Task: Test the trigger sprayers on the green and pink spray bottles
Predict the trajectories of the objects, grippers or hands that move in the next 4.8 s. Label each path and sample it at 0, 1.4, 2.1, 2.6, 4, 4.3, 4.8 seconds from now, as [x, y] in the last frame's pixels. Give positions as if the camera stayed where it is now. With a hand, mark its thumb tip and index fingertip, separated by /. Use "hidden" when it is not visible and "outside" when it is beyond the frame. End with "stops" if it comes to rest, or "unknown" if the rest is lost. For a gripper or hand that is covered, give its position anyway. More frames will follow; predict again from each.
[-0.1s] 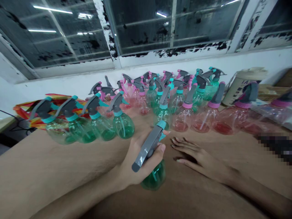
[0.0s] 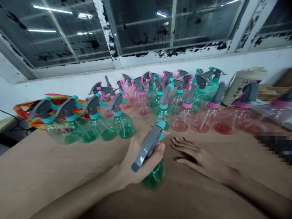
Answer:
green spray bottle with grey trigger: [152, 165] [151, 147] [147, 123] [142, 119] [142, 116] stops
green spray bottle with grey trigger: [163, 112] [163, 112] [163, 112] [163, 112] [159, 159] [157, 162] [157, 163]
left hand: [162, 146]/[168, 137] [161, 134]/[157, 121] [131, 133]/[135, 114] [128, 137]/[132, 120] [172, 158]/[173, 137] [169, 153]/[173, 135] [162, 150]/[169, 133]
right hand: [181, 162]/[172, 145] [160, 166]/[164, 146] [137, 130]/[150, 119] [153, 124]/[156, 120] [151, 191]/[167, 156] [160, 194]/[165, 157] [172, 182]/[165, 147]

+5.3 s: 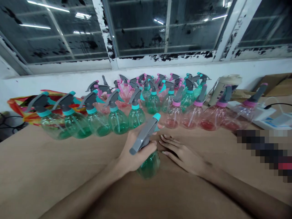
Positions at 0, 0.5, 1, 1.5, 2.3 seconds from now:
green spray bottle with grey trigger: [147, 156] [152, 153] stops
left hand: [154, 141]/[162, 127] [160, 138]/[165, 134] [159, 139]/[166, 132] [158, 138]/[161, 135] [158, 140]/[166, 130]

